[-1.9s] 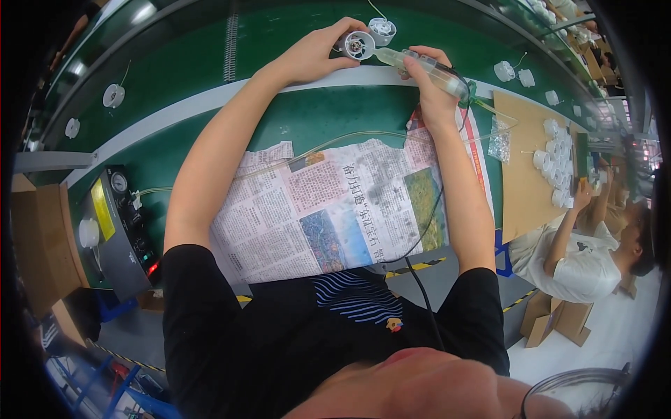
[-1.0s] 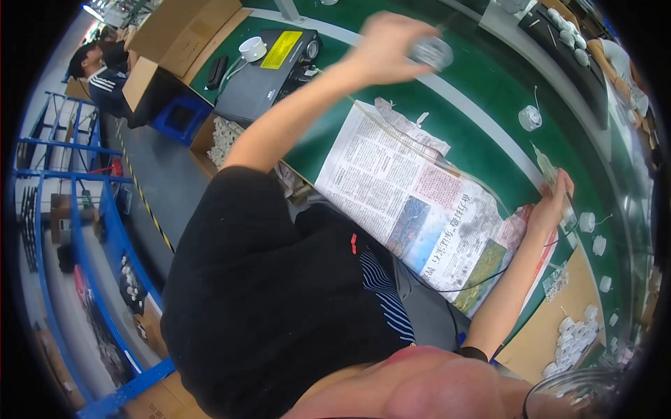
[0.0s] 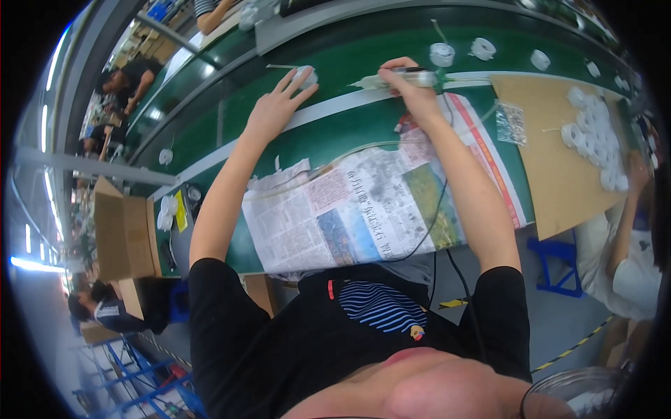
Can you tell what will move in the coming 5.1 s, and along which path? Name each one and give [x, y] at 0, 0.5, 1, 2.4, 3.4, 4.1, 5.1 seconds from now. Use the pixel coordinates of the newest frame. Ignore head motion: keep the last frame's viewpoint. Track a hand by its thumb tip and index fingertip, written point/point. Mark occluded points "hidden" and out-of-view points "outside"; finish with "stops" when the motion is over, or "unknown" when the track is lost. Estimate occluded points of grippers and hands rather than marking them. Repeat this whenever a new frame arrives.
clear glue syringe: [401, 80] [404, 81] [409, 84] [423, 76] [411, 79] [407, 81] [422, 71]
white round plastic housing: [304, 76] [352, 78] [340, 77] [220, 122] stops
white round plastic housing: [441, 54] [441, 54] [441, 54] [346, 69] [345, 75] [352, 78] [318, 56]
left hand: [284, 106]/[306, 87] [357, 90]/[354, 65] [360, 100]/[361, 75] [357, 86]/[361, 65] [359, 92]/[346, 71] [361, 95]/[353, 76] [343, 65]/[320, 43]
right hand: [381, 72]/[382, 69] [393, 72]/[391, 70] [393, 76]/[392, 73] [418, 65]/[414, 61] [397, 72]/[398, 67] [387, 81]/[393, 70] [412, 57]/[410, 58]

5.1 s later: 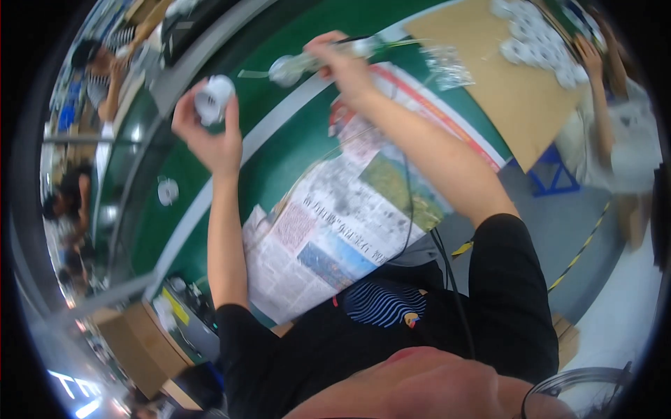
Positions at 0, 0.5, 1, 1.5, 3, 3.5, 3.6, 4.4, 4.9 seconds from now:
clear glue syringe: [330, 54] [318, 60] [327, 55] [325, 63] [325, 67] [325, 66] [322, 67] [332, 62] [331, 55]
white round plastic housing: [214, 100] [500, 48] [492, 29] stops
white round plastic housing: [283, 71] [283, 71] [283, 71] [243, 115] [132, 232] stops
left hand: [243, 94]/[209, 84] [502, 67]/[509, 50] [252, 99]/[241, 78] [274, 107]/[256, 80] [258, 103]/[255, 91] [266, 105]/[268, 99] [266, 105]/[267, 100] [267, 103]/[269, 94] [266, 83]/[259, 56]
right hand: [313, 46]/[312, 47] [289, 63]/[297, 63] [295, 56]/[299, 54] [314, 56]/[310, 56] [303, 67]/[305, 62] [304, 66]/[305, 62] [304, 66]/[305, 61] [310, 58]/[311, 55] [318, 47]/[315, 46]

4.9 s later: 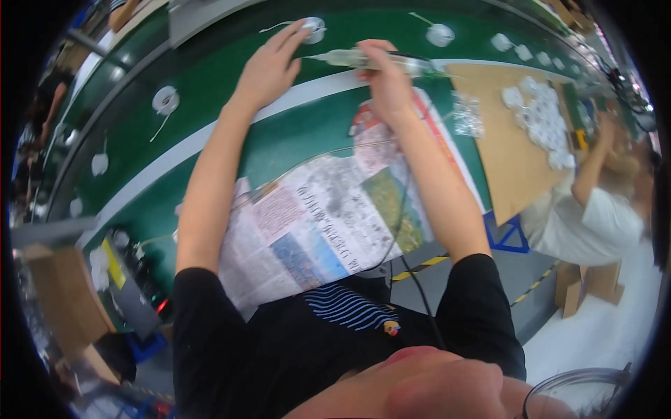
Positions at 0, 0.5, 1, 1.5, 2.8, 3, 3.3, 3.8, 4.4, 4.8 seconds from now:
white round plastic housing: [312, 29] [253, 49] [275, 72] [268, 74] [99, 156] stops
white round plastic housing: [439, 35] [439, 35] [439, 35] [439, 35] [320, 47] [301, 51] [312, 55] [283, 58] [290, 57] [291, 58]
left hand: [290, 58]/[300, 29] [269, 54]/[258, 29] [310, 77]/[311, 47] [311, 78]/[311, 48] [305, 71]/[317, 39] [302, 69]/[302, 34] [305, 74]/[312, 43] [306, 68]/[305, 42] [306, 75]/[309, 45] [306, 77]/[312, 47]
right hand: [366, 48]/[361, 45] [362, 51]/[358, 47] [345, 58]/[350, 50] [347, 60]/[350, 52] [377, 47]/[371, 45] [367, 49]/[363, 47] [364, 50]/[361, 47] [376, 47]/[373, 45] [347, 57]/[350, 50] [345, 59]/[350, 50]

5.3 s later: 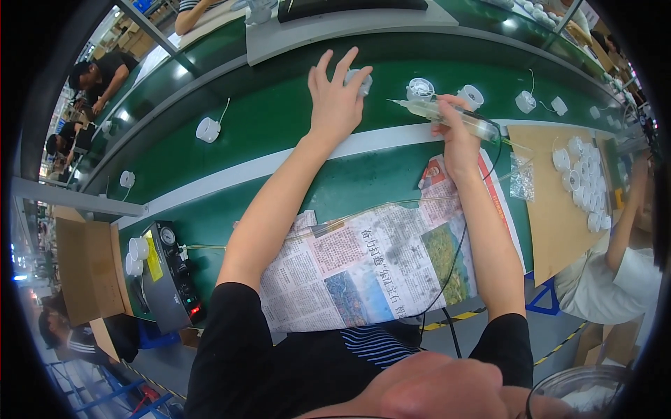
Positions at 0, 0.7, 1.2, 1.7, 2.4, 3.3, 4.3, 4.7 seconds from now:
clear glue syringe: [449, 117] [450, 118] [444, 118] [443, 119] [459, 113] [435, 102] [456, 114] [458, 110]
white round plastic housing: [359, 82] [162, 177] stops
white round plastic housing: [419, 90] [369, 84] [381, 106] [381, 107] [375, 101] stops
white round plastic housing: [470, 97] [470, 97] [470, 97] [470, 97] [403, 88] [546, 211] [585, 218] [585, 218]
white round plastic housing: [525, 102] [525, 102] [525, 102] [525, 102] [525, 102] hidden [397, 109] [374, 104]
left hand: [359, 92]/[370, 67] [377, 100]/[367, 65] [383, 119]/[387, 86] [386, 124]/[388, 94] [383, 110]/[399, 87] [544, 226]/[565, 217] [374, 112]/[406, 88] [377, 114]/[387, 88]
right hand: [442, 103]/[438, 99] [447, 104]/[442, 102] [432, 104]/[431, 98] [424, 110]/[427, 101] [457, 98]/[448, 95] [427, 88]/[427, 90] [449, 95]/[441, 92] [463, 98]/[452, 93]

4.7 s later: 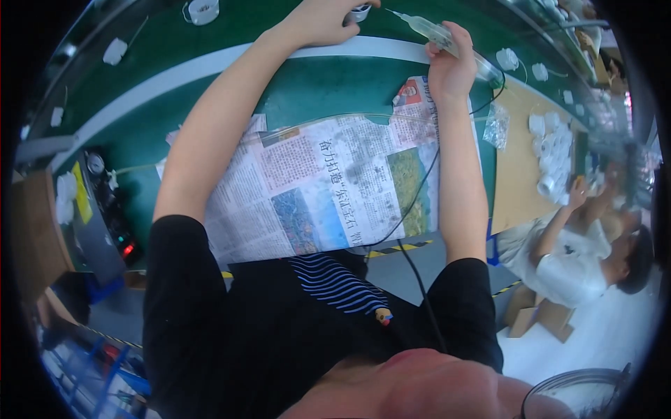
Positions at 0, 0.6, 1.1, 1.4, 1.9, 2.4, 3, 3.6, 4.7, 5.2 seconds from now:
clear glue syringe: [449, 44] [445, 43] [434, 44] [437, 46] [435, 46] [446, 45] [442, 41] [446, 44] [436, 46] [437, 45]
white round plastic housing: [359, 13] [345, 10] [356, 11] [359, 12] [356, 12] outside [156, 22] stops
white round plastic housing: [507, 59] [507, 59] [507, 59] [507, 59] [507, 59] [507, 59] [377, 19] [370, 13] hidden [369, 9]
left hand: [355, 25]/[376, 3] [370, 29]/[371, 6] [368, 35]/[372, 8] [368, 33]/[382, 3] [366, 35]/[381, 7] [356, 13]/outside [371, 33]/[387, 0] [366, 26]/outside unknown
right hand: [458, 34]/[446, 26] [450, 30]/[440, 23] [424, 30]/[426, 24] [430, 32]/[430, 26] [421, 32]/[425, 26] [447, 31]/[444, 27] [476, 33]/[425, 16] [464, 33]/[433, 22] [421, 30]/[425, 26] [428, 30]/[427, 26]

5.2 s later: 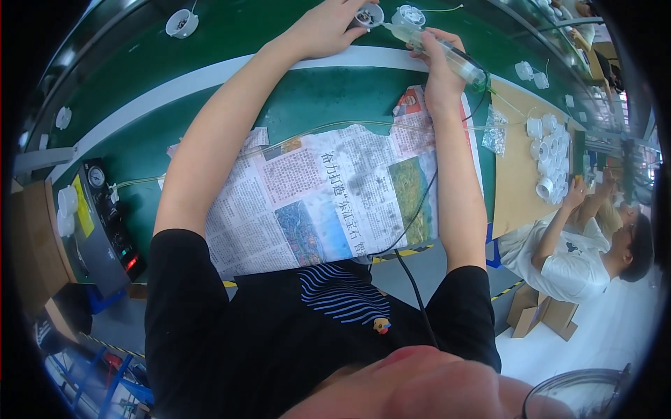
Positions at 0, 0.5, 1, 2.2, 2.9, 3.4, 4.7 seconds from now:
clear glue syringe: [436, 51] [456, 53] [448, 54] [437, 54] [451, 51] [464, 50] [439, 53]
white round plastic housing: [368, 16] [325, 4] stops
white round plastic housing: [408, 18] [384, 14] [370, 15] [376, 20] outside outside outside
white round plastic housing: [523, 70] [523, 70] [523, 70] [523, 70] [523, 70] [382, 22] [374, 21]
left hand: [358, 25]/[372, 1] [371, 36]/[391, 10] [367, 29]/outside [371, 35]/[381, 8] [361, 12]/outside [377, 34]/[395, 9] [371, 40]/[373, 10]
right hand: [428, 37]/[427, 32] [464, 42]/[453, 36] [447, 40]/[442, 34] [423, 39]/[425, 34] [452, 38]/[453, 32] [485, 43]/[467, 26] [430, 37]/[429, 33]

